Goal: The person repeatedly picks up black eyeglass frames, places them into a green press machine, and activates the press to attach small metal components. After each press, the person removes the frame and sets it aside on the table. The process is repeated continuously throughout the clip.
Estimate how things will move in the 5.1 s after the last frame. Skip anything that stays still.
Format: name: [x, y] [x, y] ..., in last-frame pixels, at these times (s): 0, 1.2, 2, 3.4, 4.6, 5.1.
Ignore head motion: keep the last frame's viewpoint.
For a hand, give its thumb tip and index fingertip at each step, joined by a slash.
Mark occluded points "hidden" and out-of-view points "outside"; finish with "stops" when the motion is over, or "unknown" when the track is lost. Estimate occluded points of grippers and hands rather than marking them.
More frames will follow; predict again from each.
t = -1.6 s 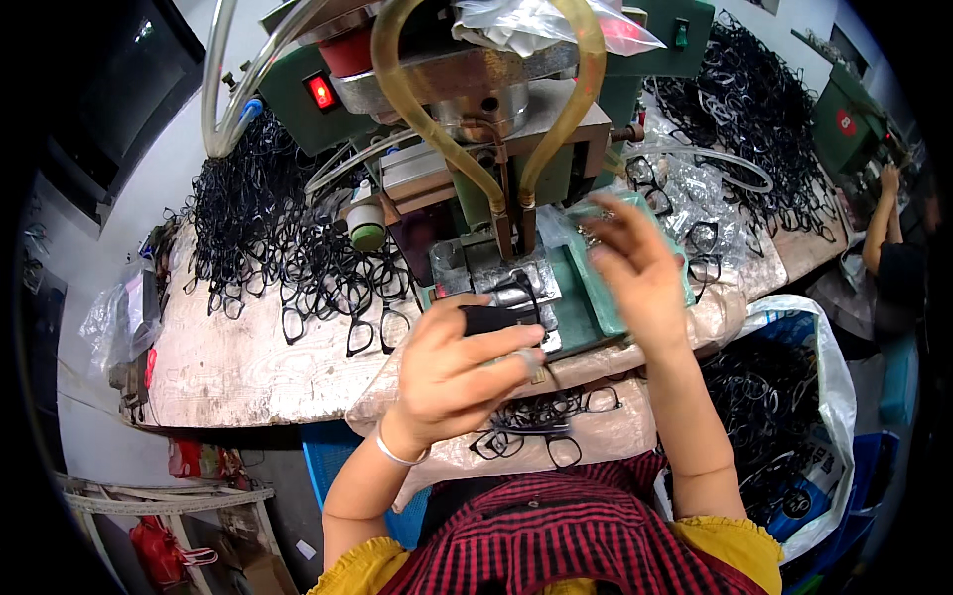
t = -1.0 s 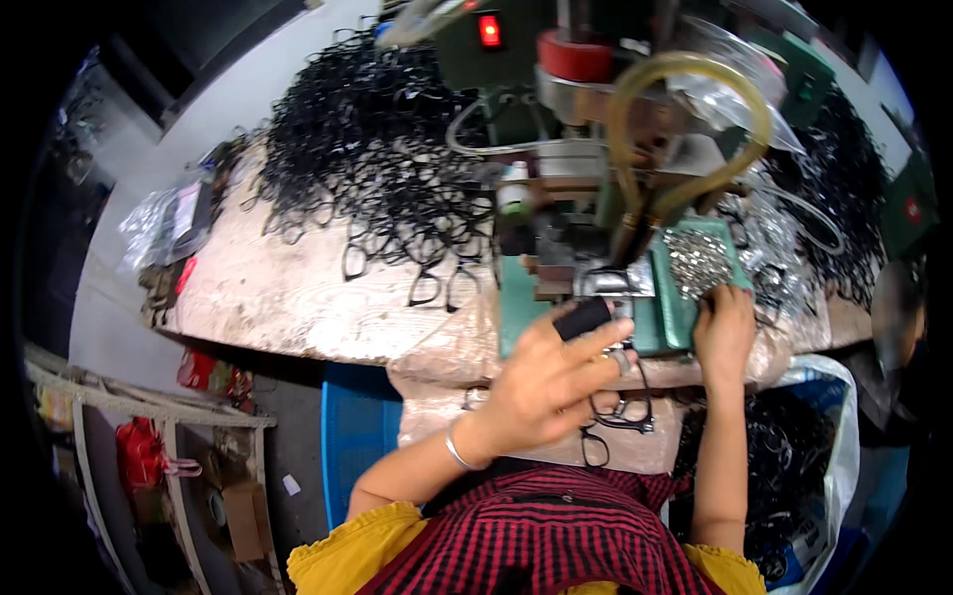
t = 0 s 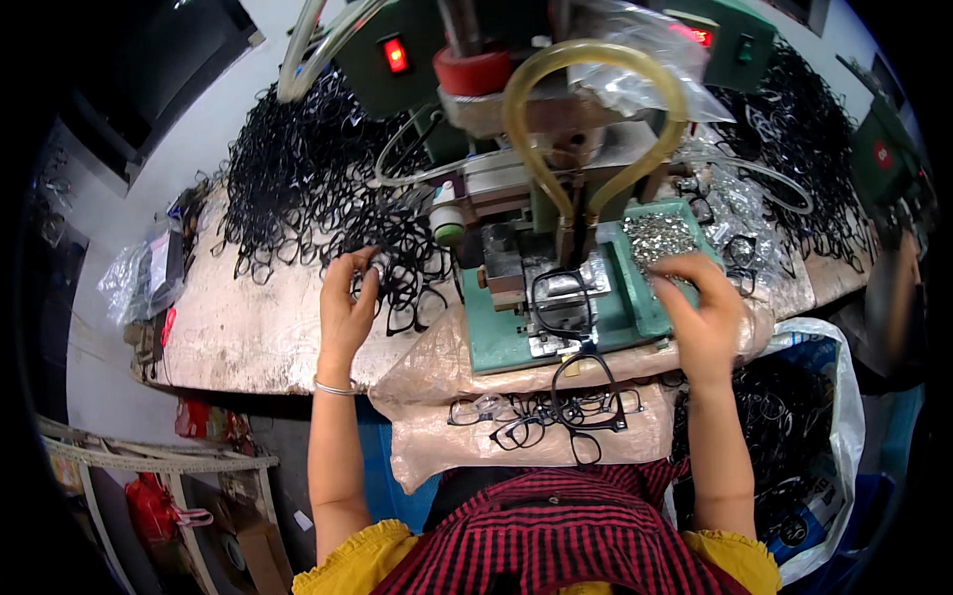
black eyeglass frame: [372, 272] [583, 346] [588, 344] hidden hidden hidden
black eyeglass frame: hidden hidden hidden hidden [358, 284] [385, 290]
left hand: [374, 272]/[368, 268] [565, 370]/[579, 356] [350, 267]/[357, 242] [578, 364]/[585, 354] [351, 289]/[348, 274] [381, 289]/[387, 275]
right hand: [659, 285]/[658, 271] [668, 302]/[673, 292] [681, 294]/[685, 285] [707, 259]/[726, 228] [717, 314]/[721, 308] [596, 254]/[612, 223]

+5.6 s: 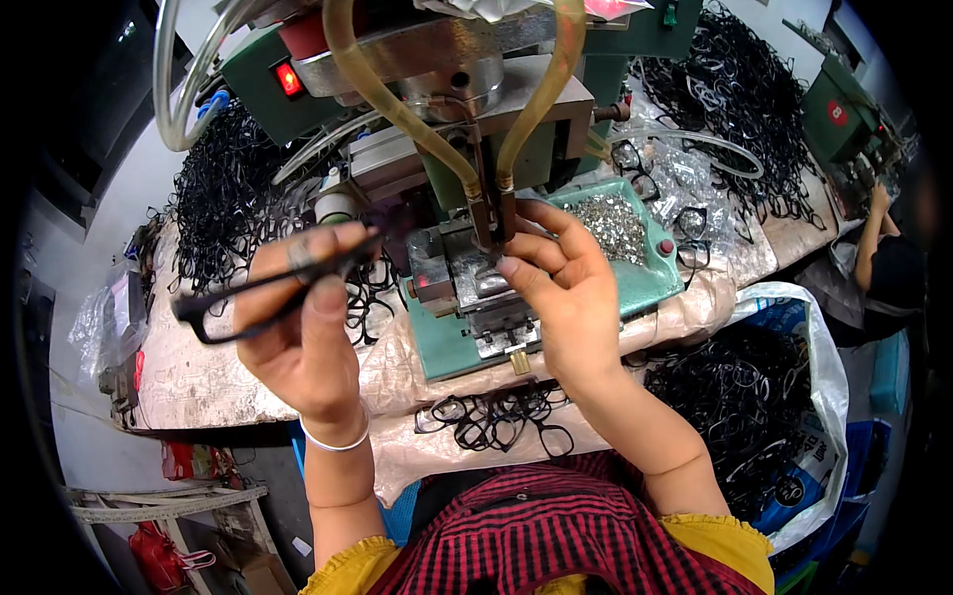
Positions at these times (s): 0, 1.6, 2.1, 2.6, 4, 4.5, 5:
black eyeglass frame: [276, 290] [515, 348] [515, 348] hidden hidden hidden hidden
black eyeglass frame: hidden hidden [315, 267] [314, 312] [514, 348] stops
left hand: [317, 292]/[306, 250] [308, 320]/[307, 312] [303, 271]/[312, 248] [303, 282]/[330, 268] [333, 257]/[325, 245] [343, 308]/[348, 293] [308, 316]/[321, 310]
right hand: [504, 266]/[516, 209] [646, 267]/[645, 257] [523, 252]/[543, 207] [533, 284]/[541, 217] [596, 238]/[595, 225] [662, 298]/[663, 287] [519, 253]/[540, 205]

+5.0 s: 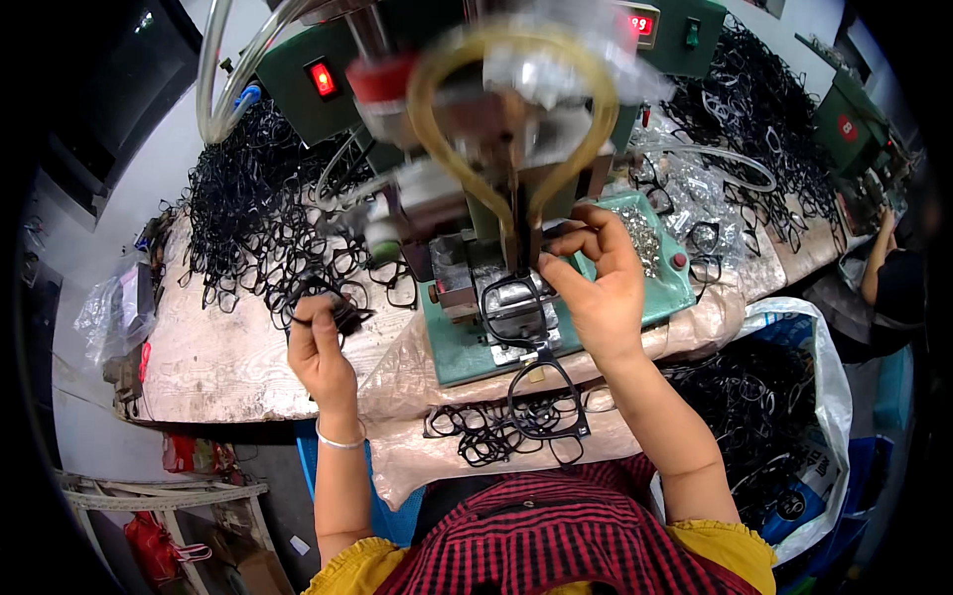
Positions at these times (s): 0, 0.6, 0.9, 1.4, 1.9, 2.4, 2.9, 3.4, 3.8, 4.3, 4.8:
black eyeglass frame: [325, 314] [537, 349] [541, 354] [536, 355] [536, 355] [536, 355] hidden hidden hidden hidden hidden
black eyeglass frame: hidden hidden hidden hidden [346, 301] [358, 316] [403, 355] [538, 356] stops
black eyeglass frame: hidden hidden hidden hidden hidden hidden hidden hidden hidden [359, 329] [378, 323]
left hand: [327, 315]/[339, 308] [525, 379]/[532, 364] [528, 373]/[539, 360] [340, 290]/[339, 268] [354, 297]/[348, 274] [339, 302]/[348, 291] [451, 356]/[452, 339] [529, 375]/[536, 365] [353, 336]/[351, 309] [354, 313]/[356, 325] [375, 308]/[384, 315]
right hand: [541, 261]/[563, 214] [638, 243]/[653, 199] [641, 277]/[652, 260] [633, 249]/[639, 245] [674, 308]/[675, 298] [544, 260]/[563, 219] [557, 284]/[562, 219] [651, 284]/[653, 278] [650, 270]/[651, 262] [677, 310]/[678, 301] [543, 259]/[560, 212]

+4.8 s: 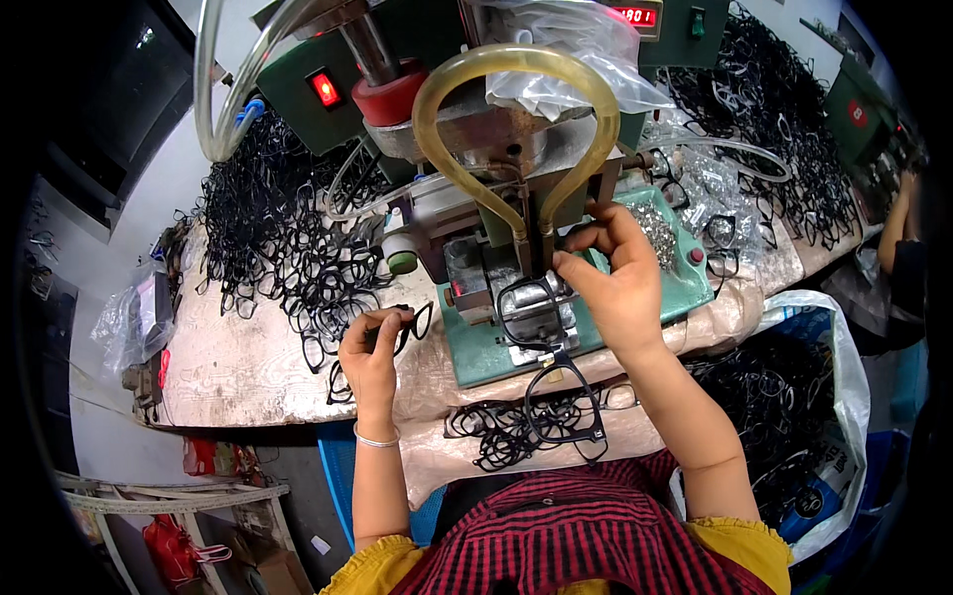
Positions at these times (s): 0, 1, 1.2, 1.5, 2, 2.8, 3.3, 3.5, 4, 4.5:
black eyeglass frame: [396, 327] [551, 346] [562, 346] [569, 354] [569, 354] hidden hidden hidden hidden hidden
black eyeglass frame: hidden hidden hidden hidden [377, 299] [332, 279] [563, 351] [563, 353] [549, 356] [549, 356]
black eyeglass frame: hidden hidden hidden hidden hidden hidden hidden hidden [358, 293] [311, 334]
left hand: [391, 313]/[401, 320] [596, 419]/[574, 407] [586, 435]/[575, 414] [330, 276]/[328, 262] [379, 283]/[375, 271] [345, 297]/[340, 274] [549, 378]/[561, 370] [548, 377]/[559, 367] [363, 290]/[359, 275] [309, 317]/[322, 323]
right hand: [557, 260]/[573, 212] [667, 284]/[669, 274] [664, 277]/[668, 273] [664, 267]/[665, 253] [710, 311]/[711, 301] [543, 268]/[559, 216] [680, 258]/[690, 231] [657, 274]/[664, 259] [653, 252]/[656, 247] [689, 293]/[693, 281]

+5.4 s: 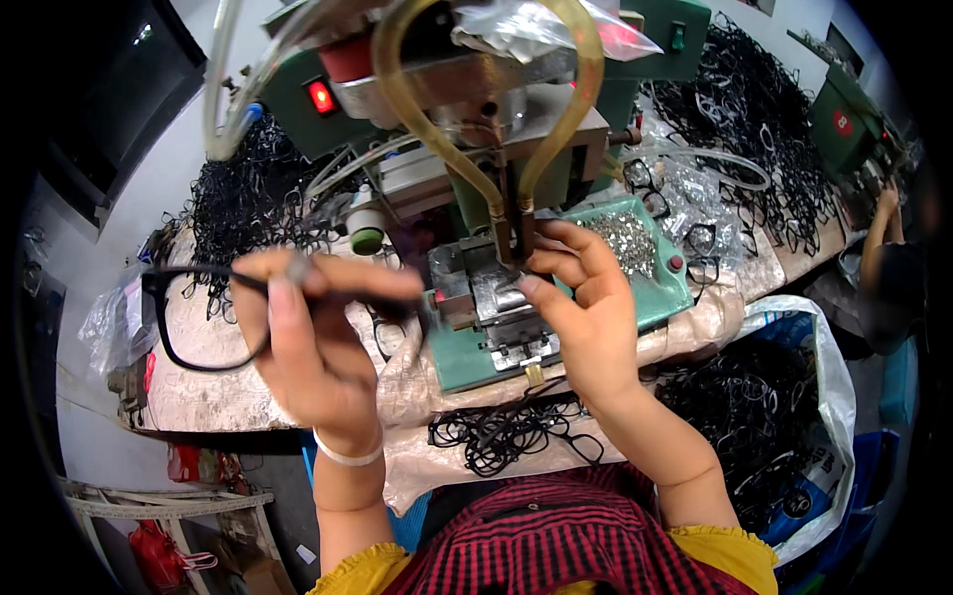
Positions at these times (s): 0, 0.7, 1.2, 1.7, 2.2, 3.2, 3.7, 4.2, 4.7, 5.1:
black eyeglass frame: [276, 315] [528, 357] [530, 355] [531, 357] [565, 393] [609, 443] [611, 440] [609, 443] [680, 338] [673, 278]
left hand: [292, 294]/[327, 280] [537, 329]/[556, 348] [540, 331]/[561, 352] [540, 330]/[559, 348] [557, 401]/[554, 381] [554, 370]/[549, 355] [553, 359]/[545, 349] [559, 372]/[553, 356] [369, 335]/[362, 326] [374, 329]/[378, 317]
right hand: [529, 285]/[542, 230] [637, 283]/[640, 274] [640, 257]/[643, 246] [660, 253]/[656, 244] [572, 353]/[568, 385] [595, 352]/[591, 411] [588, 346]/[591, 407] [595, 352]/[588, 410] [720, 267]/[702, 299] [709, 239]/[691, 253]

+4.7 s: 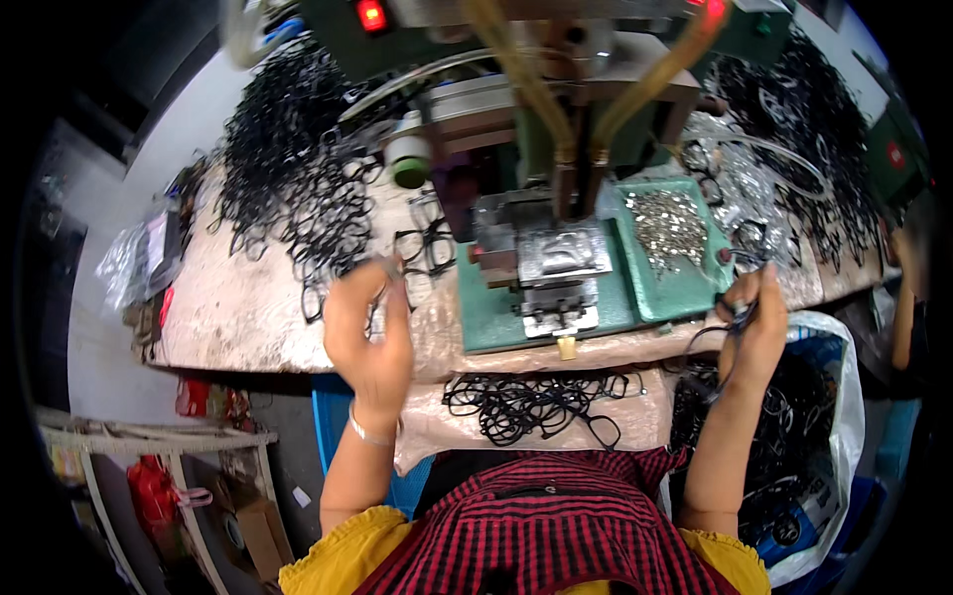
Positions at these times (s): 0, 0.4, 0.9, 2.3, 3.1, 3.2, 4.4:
black eyeglass frame: [721, 335] [720, 270] [730, 314] [534, 521] [642, 303] [640, 304] [612, 318]
black eyeglass frame: [411, 262] [403, 257] [331, 246] [561, 332] [561, 332] [561, 332] hidden
black eyeglass frame: [433, 235] [433, 235] [433, 235] [433, 235] [405, 255] [405, 256] [418, 246]
left hand: [395, 283]/[389, 273] [402, 279]/[408, 267] [344, 246]/[344, 232] [491, 459]/[496, 427] [361, 240]/[369, 234] [355, 243]/[363, 235] [577, 348]/[615, 317]
right hand: [772, 268]/[749, 298] [762, 237]/[742, 248] [768, 278]/[751, 293] [565, 531]/[547, 473] [623, 283]/[606, 297] [622, 285]/[605, 299] unknown

